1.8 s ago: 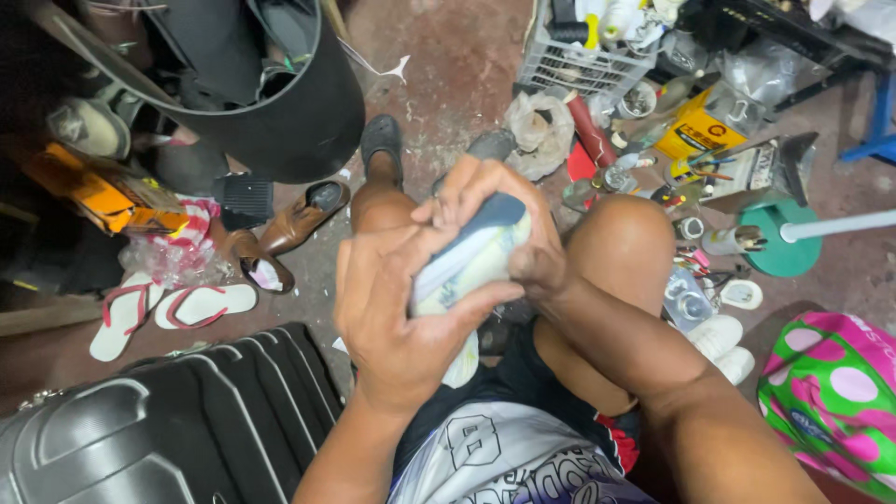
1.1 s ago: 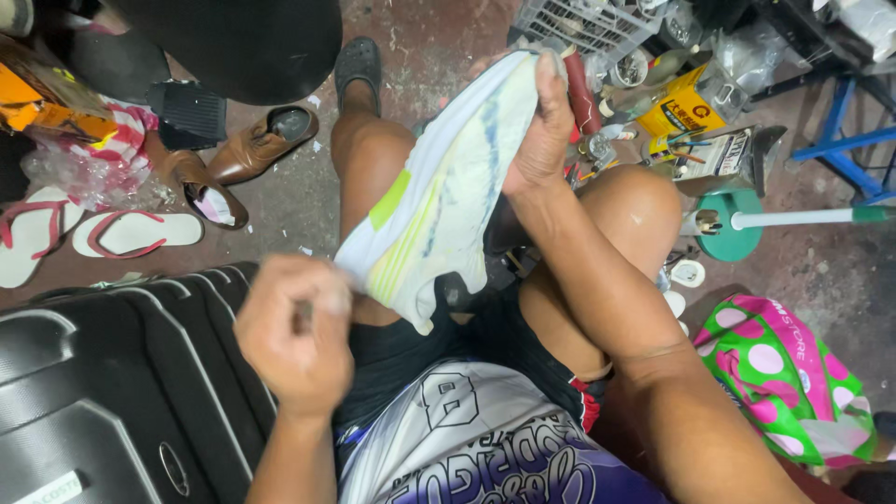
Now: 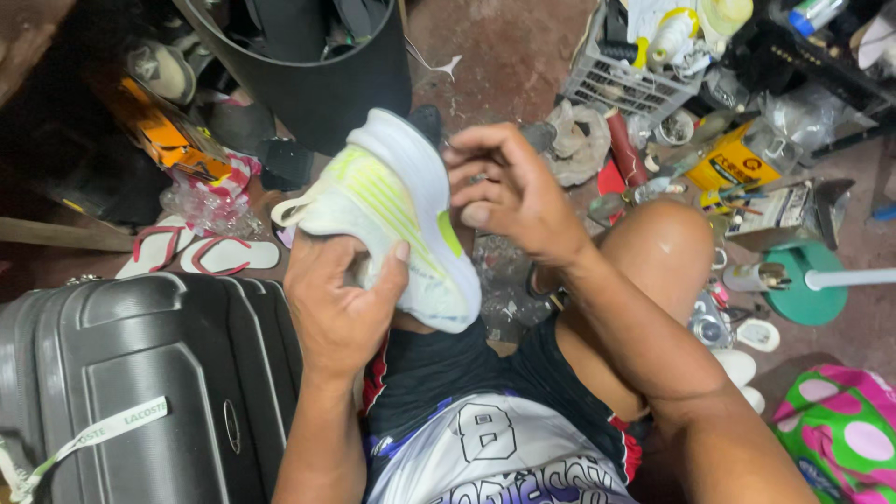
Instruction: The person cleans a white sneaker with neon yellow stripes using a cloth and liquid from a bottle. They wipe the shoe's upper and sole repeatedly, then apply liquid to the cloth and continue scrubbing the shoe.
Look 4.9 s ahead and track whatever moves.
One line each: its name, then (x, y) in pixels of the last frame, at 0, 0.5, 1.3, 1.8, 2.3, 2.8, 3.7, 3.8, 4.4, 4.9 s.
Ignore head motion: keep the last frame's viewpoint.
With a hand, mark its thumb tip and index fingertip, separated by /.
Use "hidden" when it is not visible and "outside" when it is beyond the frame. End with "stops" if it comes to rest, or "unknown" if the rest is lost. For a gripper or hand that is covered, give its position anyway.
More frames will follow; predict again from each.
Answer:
white sneaker with neon yellow stripes: (389, 217) (375, 262) (375, 263) (368, 258) (386, 252) (385, 258) (379, 255) (378, 253) (401, 249) (405, 234)
left hand: (396, 248)/(373, 245) (370, 269)/(354, 247) (370, 247)/(343, 220) (369, 238)/(360, 227) (399, 263)/(363, 202) (406, 260)/(389, 234) (390, 263)/(387, 228) (391, 261)/(387, 228) (403, 252)/(405, 253) (404, 200)/(408, 205)
right hand: (467, 216)/(462, 144) (389, 268)/(384, 158) (407, 249)/(373, 159) (402, 288)/(397, 165) (431, 277)/(425, 171) (432, 267)/(421, 174) (419, 289)/(421, 214) (413, 286)/(419, 212) (443, 188)/(420, 143) (456, 181)/(441, 137)

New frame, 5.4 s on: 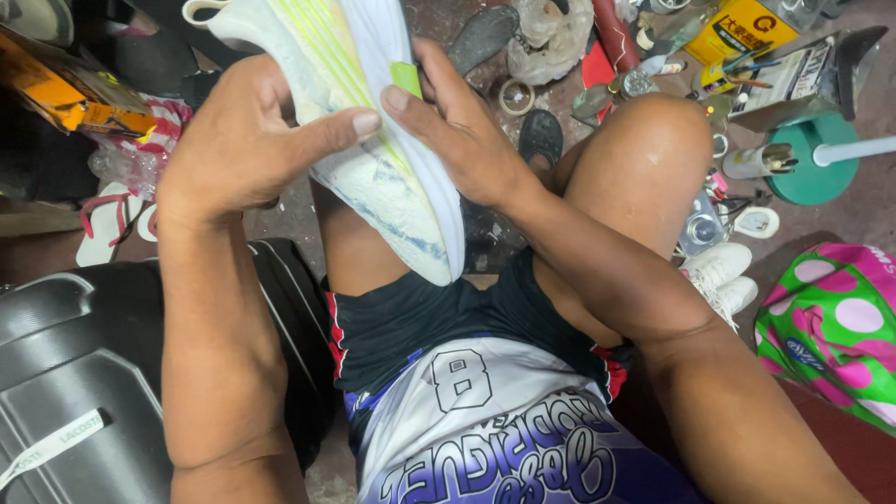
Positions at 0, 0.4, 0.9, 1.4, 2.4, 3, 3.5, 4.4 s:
white sneaker with neon yellow stripes: (364, 126) (360, 141) (246, 141) (238, 170) (223, 160) (309, 166) (365, 161) (344, 177)
left hand: (366, 123)/(373, 88) (343, 115)/(344, 82) (192, 127)/(189, 91) (168, 186)/(156, 137) (272, 192)/(243, 176) (332, 193)/(329, 174) (378, 176)/(368, 162) (358, 177)/(344, 176)
right hand: (394, 97)/(379, 47) (377, 81)/(351, 73) (393, 191)/(368, 138) (373, 216)/(361, 150) (376, 170)/(366, 131) (387, 146)/(373, 42) (388, 123)/(377, 17) (396, 173)/(363, 51)

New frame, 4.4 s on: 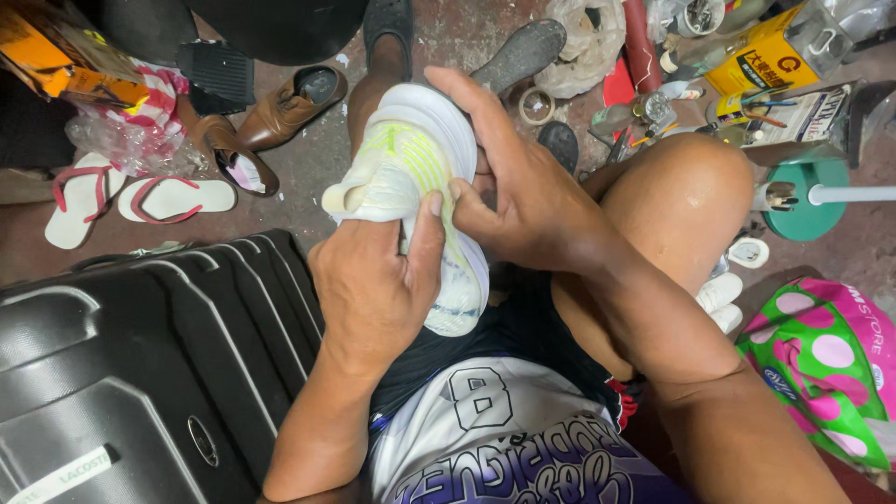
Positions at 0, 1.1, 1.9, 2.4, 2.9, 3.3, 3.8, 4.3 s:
white sneaker with neon yellow stripes: (417, 196) (410, 205) (418, 216) (431, 214) (485, 168) (499, 126) (480, 143) (482, 129)
left hand: (435, 199)/(420, 196) (430, 204)/(411, 188) (422, 201)/(422, 187) (488, 238)/(466, 202) (504, 270)/(506, 212) (551, 212)/(541, 174) (512, 163)/(512, 147) (510, 172)/(510, 156)
right hand: (464, 196)/(451, 79) (468, 208)/(450, 90) (463, 169)/(454, 77) (488, 235)/(448, 83) (793, 181)/(573, 36) (619, 109)/(536, 62) (573, 144)/(530, 73) (567, 204)/(550, 65)

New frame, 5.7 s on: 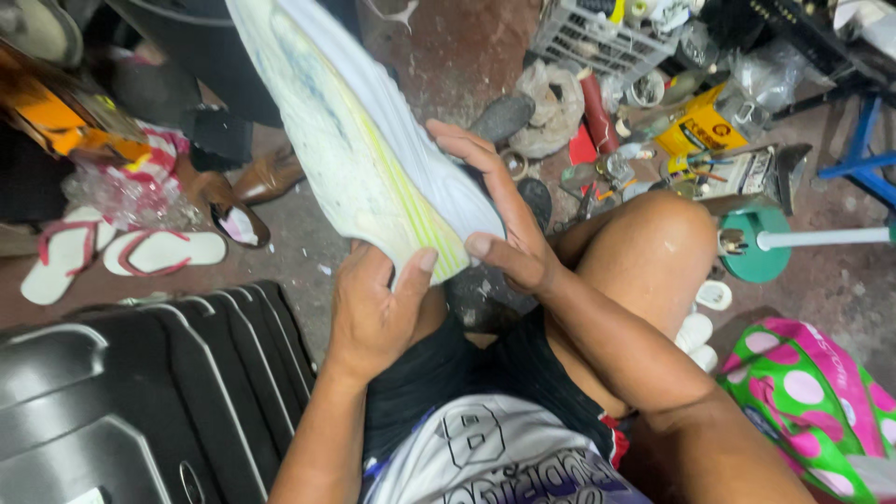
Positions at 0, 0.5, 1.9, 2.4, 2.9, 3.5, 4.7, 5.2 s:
white sneaker with neon yellow stripes: (367, 140) (380, 126) (431, 218) (487, 125) (490, 108) (530, 105) (515, 283) hidden
left hand: (429, 258)/(428, 240) (453, 281)/(431, 280) (403, 108)/(390, 62) (380, 11)/outside (467, 45)/(479, 46) (525, 94)/(498, 97) (493, 276)/(499, 275) (473, 286)/(459, 283)
right hand: (475, 248)/(449, 148) (476, 217)/(439, 157) (482, 195)/(426, 181) (534, 111)/(465, 117) (542, 107)/(473, 106) (582, 98)/(501, 84) (815, 328)/(800, 309) (534, 311)/(534, 292)

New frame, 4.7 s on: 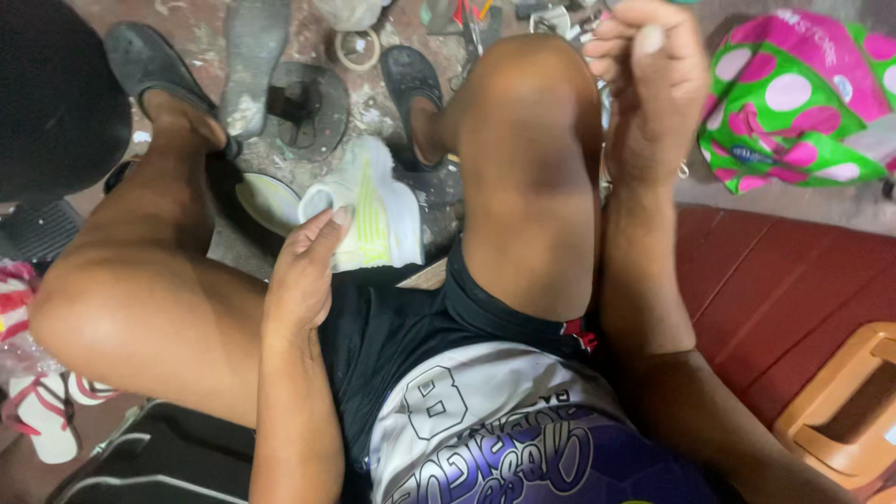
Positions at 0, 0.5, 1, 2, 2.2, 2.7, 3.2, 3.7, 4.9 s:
white sneaker with neon yellow stripes: (364, 210) hidden hidden (398, 170) (398, 146) (388, 147) (399, 157) (431, 81) (431, 81)
small crumpled white cloth: hidden (479, 129) (479, 129) (516, 108) (507, 113) (508, 75) (501, 72) (487, 82) (494, 92)
left hand: (342, 218)/(359, 208) (367, 227)/(361, 230) (318, 113)/(305, 115) (415, 216)/(391, 211) (414, 202)/(400, 191) (408, 211)/(409, 199) (424, 215)/(424, 206) (461, 93)/(459, 75) (475, 96)/(475, 99)
right hand: (654, 29)/(632, 17) (456, 197)/(447, 179) (492, 146)/(489, 129) (515, 119)/(514, 106) (513, 111)/(510, 112) (512, 87)/(516, 74) (501, 93)/(511, 84) (489, 104)/(493, 97) (493, 103)/(492, 95)

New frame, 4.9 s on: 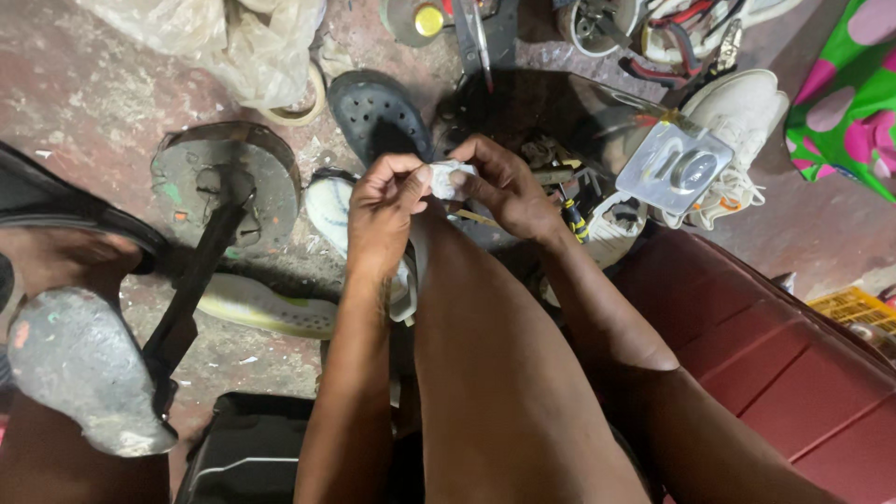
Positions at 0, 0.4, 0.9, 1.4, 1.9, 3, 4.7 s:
small crumpled white cloth: (448, 179) (445, 181) (440, 168) (445, 177) (446, 193) (471, 121) (464, 28)
small bottle with yellow cap: (416, 18) (416, 18) (416, 18) (416, 18) (416, 18) (416, 18) (427, 39)
left hand: (426, 171)/(427, 173) (413, 170)/(412, 165) (420, 172)/(415, 163) (417, 175)/(415, 168) (422, 183)/(419, 193) (398, 122)/(390, 125) (425, 55)/(403, 4)
right hand: (453, 181)/(450, 166) (456, 151)/(446, 160) (434, 177)/(430, 151) (441, 181)/(441, 170) (439, 216)/(432, 185) (457, 122)/(458, 103) (432, 48)/(459, 18)

